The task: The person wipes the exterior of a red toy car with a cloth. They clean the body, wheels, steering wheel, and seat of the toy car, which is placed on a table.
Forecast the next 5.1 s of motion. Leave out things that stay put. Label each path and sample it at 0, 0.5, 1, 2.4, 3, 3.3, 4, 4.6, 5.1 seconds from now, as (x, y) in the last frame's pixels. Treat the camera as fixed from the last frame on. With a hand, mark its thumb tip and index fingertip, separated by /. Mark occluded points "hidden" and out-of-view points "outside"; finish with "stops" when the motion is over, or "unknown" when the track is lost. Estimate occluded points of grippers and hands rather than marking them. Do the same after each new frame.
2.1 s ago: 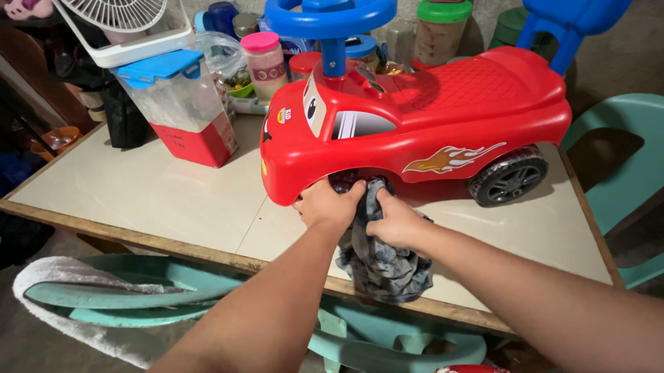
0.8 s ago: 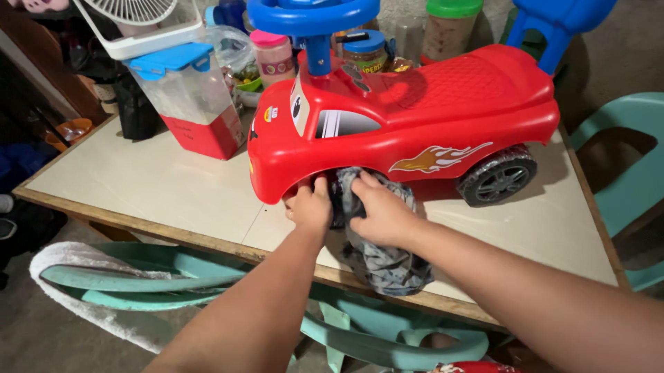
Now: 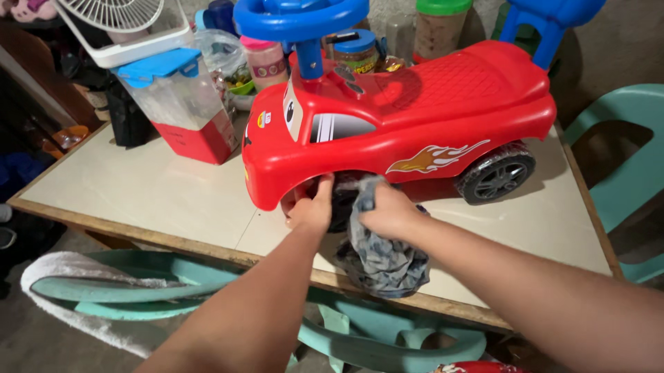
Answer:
grey patterned cloth: (384, 252) (373, 258) (465, 199) (506, 239) (513, 236) (501, 241) (517, 234) (504, 239) (508, 233)
red ride-on toy car: (399, 120) (394, 124) (379, 117) (363, 127) (361, 124) (356, 125) (355, 121) (365, 122) (350, 124)
left hand: (329, 176)/(305, 183) (300, 190)/(286, 199) (390, 209)/(363, 194) (478, 138)/(422, 178) (459, 143)/(459, 182) (435, 154)/(411, 193) (426, 157)/(417, 179) (486, 142)/(444, 160) (476, 152)/(413, 177)
right hand: (363, 217)/(377, 197) (363, 237)/(369, 221) (510, 139)/(506, 123) (494, 175)/(481, 167) (483, 181)/(495, 141) (497, 202)/(486, 177) (486, 178)/(493, 134) (493, 185)/(486, 152) (483, 181)/(484, 143)

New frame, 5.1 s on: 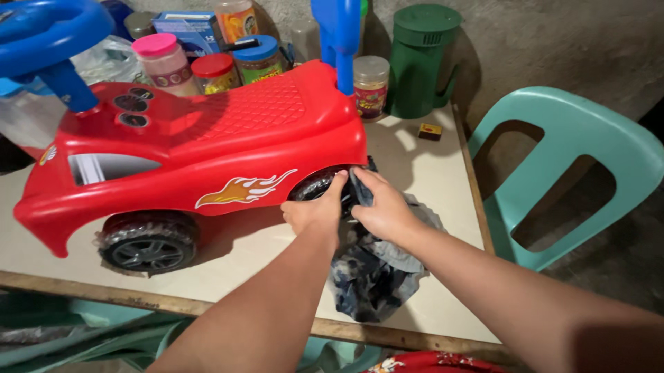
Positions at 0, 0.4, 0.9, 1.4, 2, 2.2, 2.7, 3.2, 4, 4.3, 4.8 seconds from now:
red ride-on toy car: (205, 149) (201, 148) (204, 142) (199, 140) (206, 142) (204, 145) (208, 142) (222, 145) (231, 139) (219, 145) (226, 144)
left hand: (346, 175)/(293, 201) (336, 175)/(286, 206) (313, 176)/(324, 203) (297, 173)/(291, 188) (340, 163)/(286, 208) (338, 164)/(284, 206) (332, 167)/(287, 206) (335, 175)/(317, 204) (316, 179)/(308, 200) (350, 172)/(299, 210) (348, 174)/(301, 211)
right hand: (355, 206)/(357, 165) (348, 208)/(347, 173) (357, 197)/(351, 183) (359, 198)/(350, 174) (347, 200)/(353, 156) (357, 224)/(352, 201) (355, 213)/(355, 208) (364, 202)/(366, 175) (396, 201)/(393, 174) (373, 232)/(379, 196) (367, 223)/(364, 196)

